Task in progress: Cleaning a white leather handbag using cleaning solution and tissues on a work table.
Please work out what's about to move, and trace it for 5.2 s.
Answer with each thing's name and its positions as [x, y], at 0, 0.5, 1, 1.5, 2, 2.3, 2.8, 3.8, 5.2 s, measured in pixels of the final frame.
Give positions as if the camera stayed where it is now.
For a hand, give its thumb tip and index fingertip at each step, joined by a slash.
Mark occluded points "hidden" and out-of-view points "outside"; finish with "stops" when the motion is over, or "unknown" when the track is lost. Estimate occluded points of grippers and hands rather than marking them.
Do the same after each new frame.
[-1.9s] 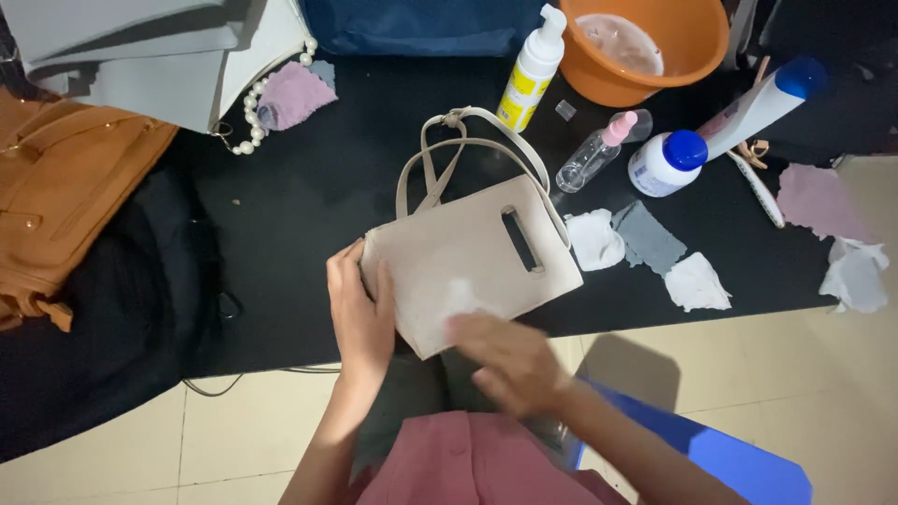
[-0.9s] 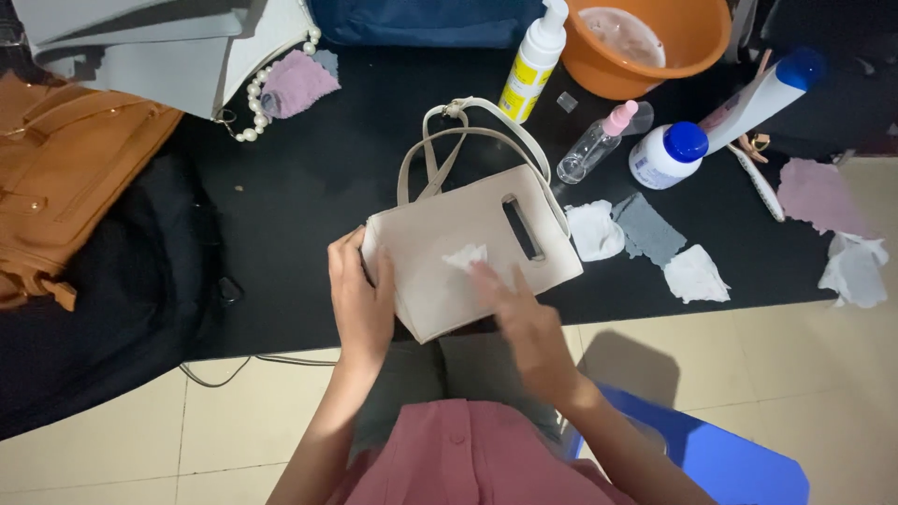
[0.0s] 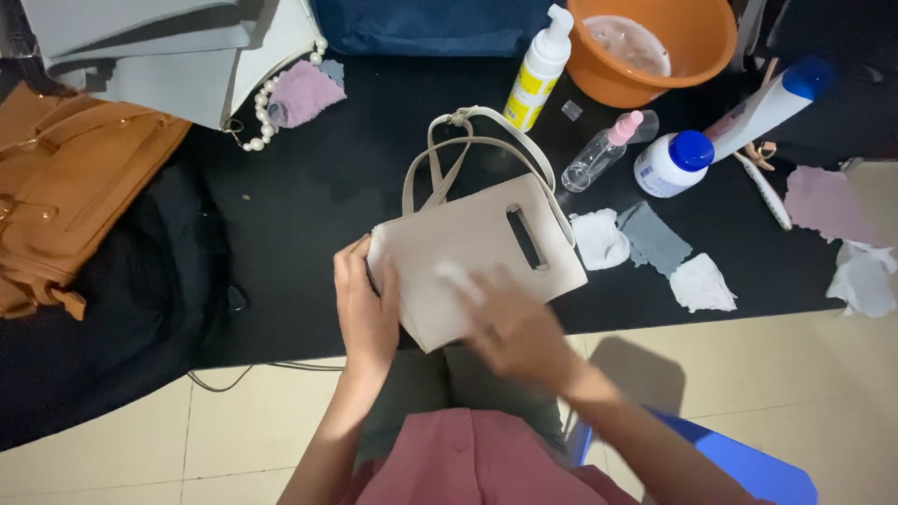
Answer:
small white wiping tissue: [455, 278] [469, 252] [472, 222] [427, 252] [407, 269] [418, 215] [445, 222] [415, 266] [398, 222]
right hand: [457, 332]/[445, 295] [469, 308]/[449, 275] [448, 273]/[445, 232] [434, 296]/[418, 261] [420, 318]/[400, 274] [423, 272]/[405, 232] [447, 281]/[435, 234] [413, 359]/[400, 279] [397, 300]/[391, 240]

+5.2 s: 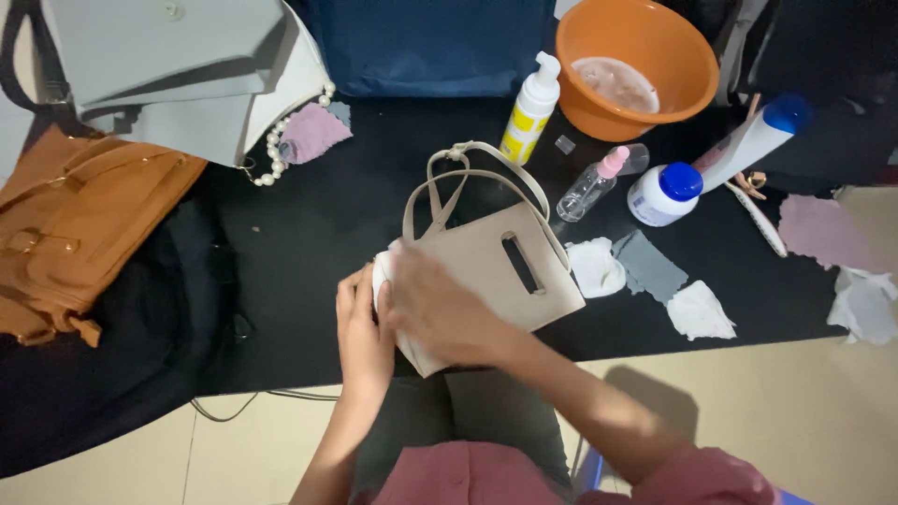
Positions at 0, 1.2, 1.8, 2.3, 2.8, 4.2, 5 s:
small white wiping tissue: [397, 252] [416, 315] [441, 337] [409, 334] [403, 326] hidden [424, 227]
left hand: [380, 287]/[376, 263] [392, 294]/[376, 264] [391, 295]/[378, 263] [389, 292]/[378, 263] [377, 289]/[381, 268] [388, 290]/[379, 271] [452, 377]/[366, 273]
right hand: [394, 327]/[390, 270] [435, 352]/[408, 312] [451, 401]/[439, 336] [426, 383]/[405, 330] [415, 375]/[391, 330] [471, 289]/[457, 256] [420, 276]/[413, 235]

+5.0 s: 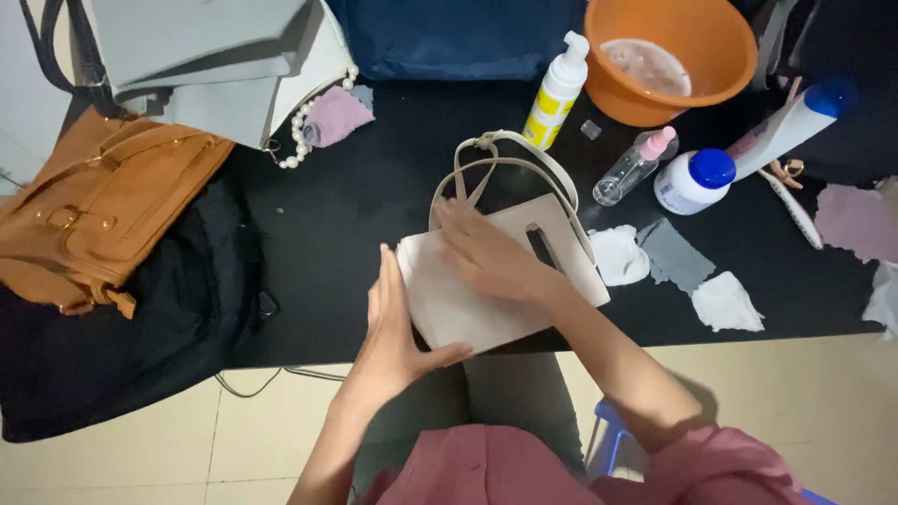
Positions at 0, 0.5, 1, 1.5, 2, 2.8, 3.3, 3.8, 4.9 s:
cream leather handbag with cut-out handle: [501, 274] [496, 271] [471, 243] [470, 233] [462, 227] [462, 231] [457, 231] stops
small white wiping tissue: [446, 209] [445, 231] [400, 208] [390, 200] [364, 233] [386, 174] [389, 172] [386, 172] [385, 162]
left hand: [473, 356]/[389, 253] [468, 375]/[399, 245] [427, 309]/[365, 241] [410, 296]/[380, 250] [409, 284]/[394, 262] [405, 288]/[374, 250] unknown
right hand: [442, 257]/[435, 217] [456, 289]/[434, 241] [417, 263]/[392, 230] [384, 268]/[362, 223] [380, 267]/[343, 261] [417, 216]/[394, 190] [401, 188]/[401, 177] [395, 182]/[396, 179] [398, 173]/[392, 176]

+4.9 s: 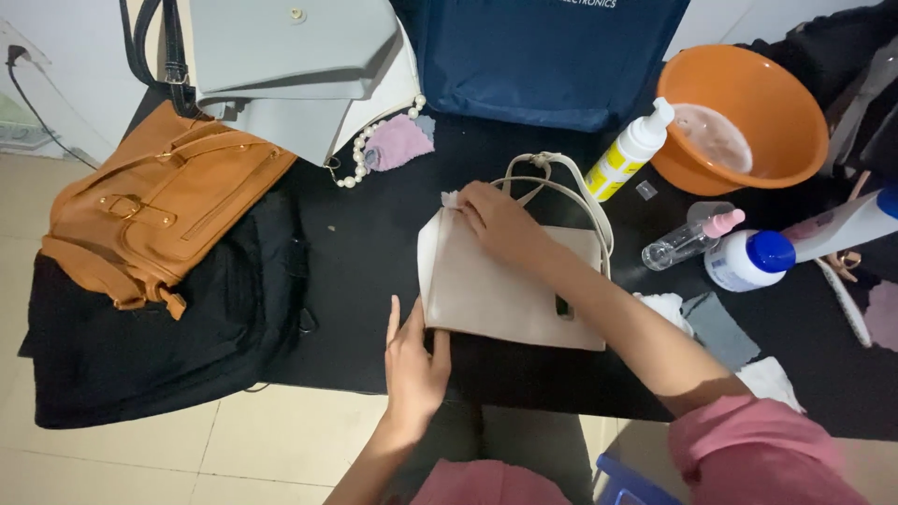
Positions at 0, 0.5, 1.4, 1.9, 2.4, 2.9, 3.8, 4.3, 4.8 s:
cream leather handbag with cut-out handle: [514, 281] [522, 283] [535, 301] [536, 299] [531, 292] stops
small white wiping tissue: [450, 201] [461, 289] [621, 313] [596, 281] [573, 253] [578, 263] [504, 253] [512, 243] [516, 283]
left hand: [432, 325]/[429, 287] [452, 338]/[444, 301] [479, 367]/[470, 356] stops
right hand: [462, 213]/[454, 214] [474, 298]/[471, 295] [614, 327]/[613, 333] [562, 283]/[559, 285] [575, 257]/[580, 250] [580, 254]/[581, 250] [491, 292]/[489, 256] [514, 295]/[506, 281] [497, 337]/[500, 285]

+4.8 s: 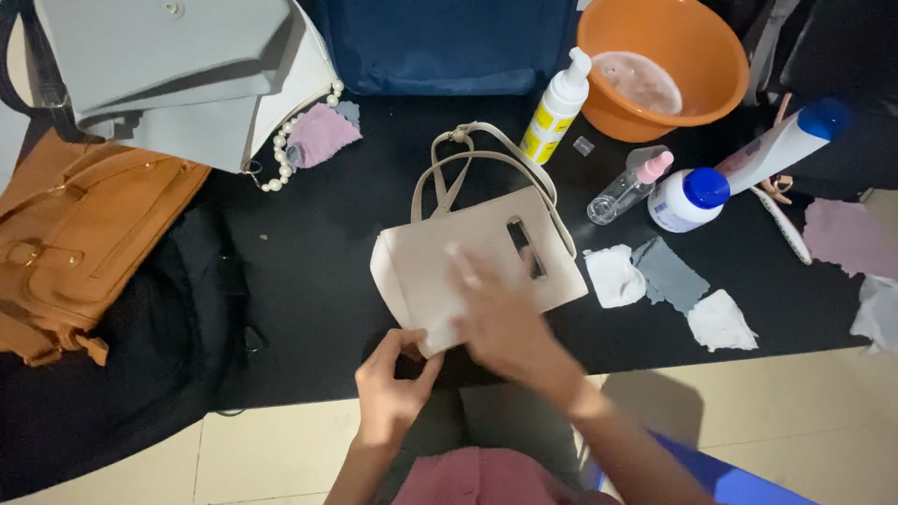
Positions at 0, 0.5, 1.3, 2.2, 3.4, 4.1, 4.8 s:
small white wiping tissue: [460, 262] [574, 274] [500, 225] [472, 305] [522, 313] [501, 280] [392, 244]
right hand: [449, 320]/[445, 267] [562, 316]/[552, 265] [484, 275]/[479, 229] [463, 368]/[445, 299] [505, 384]/[510, 306] [480, 337]/[480, 276] [394, 312]/[386, 255]

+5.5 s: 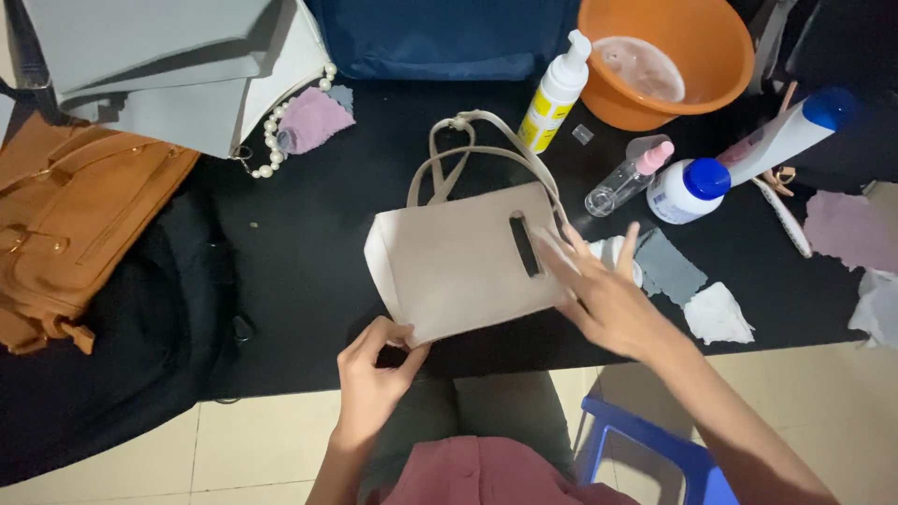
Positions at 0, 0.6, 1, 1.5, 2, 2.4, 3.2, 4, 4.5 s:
small white wiping tissue: [551, 247] [478, 235] [441, 256] [500, 290] [528, 193] [439, 277] [403, 224] [669, 42] [620, 72]
left hand: [424, 341]/[407, 346] [421, 340]/[406, 345] [421, 340]/[407, 346] [423, 340]/[410, 346] [423, 343]/[409, 346] [423, 342]/[407, 345] [422, 339]/[406, 345] [419, 337]/[404, 341] [395, 322]/[415, 328]
right hand: [569, 296]/[534, 238] [459, 286]/[455, 258] [456, 310]/[437, 289] [508, 331]/[485, 289] [528, 231]/[505, 202] [444, 331]/[424, 275] [407, 280]/[392, 235] [677, 34]/[667, 31] [623, 70]/[620, 65]

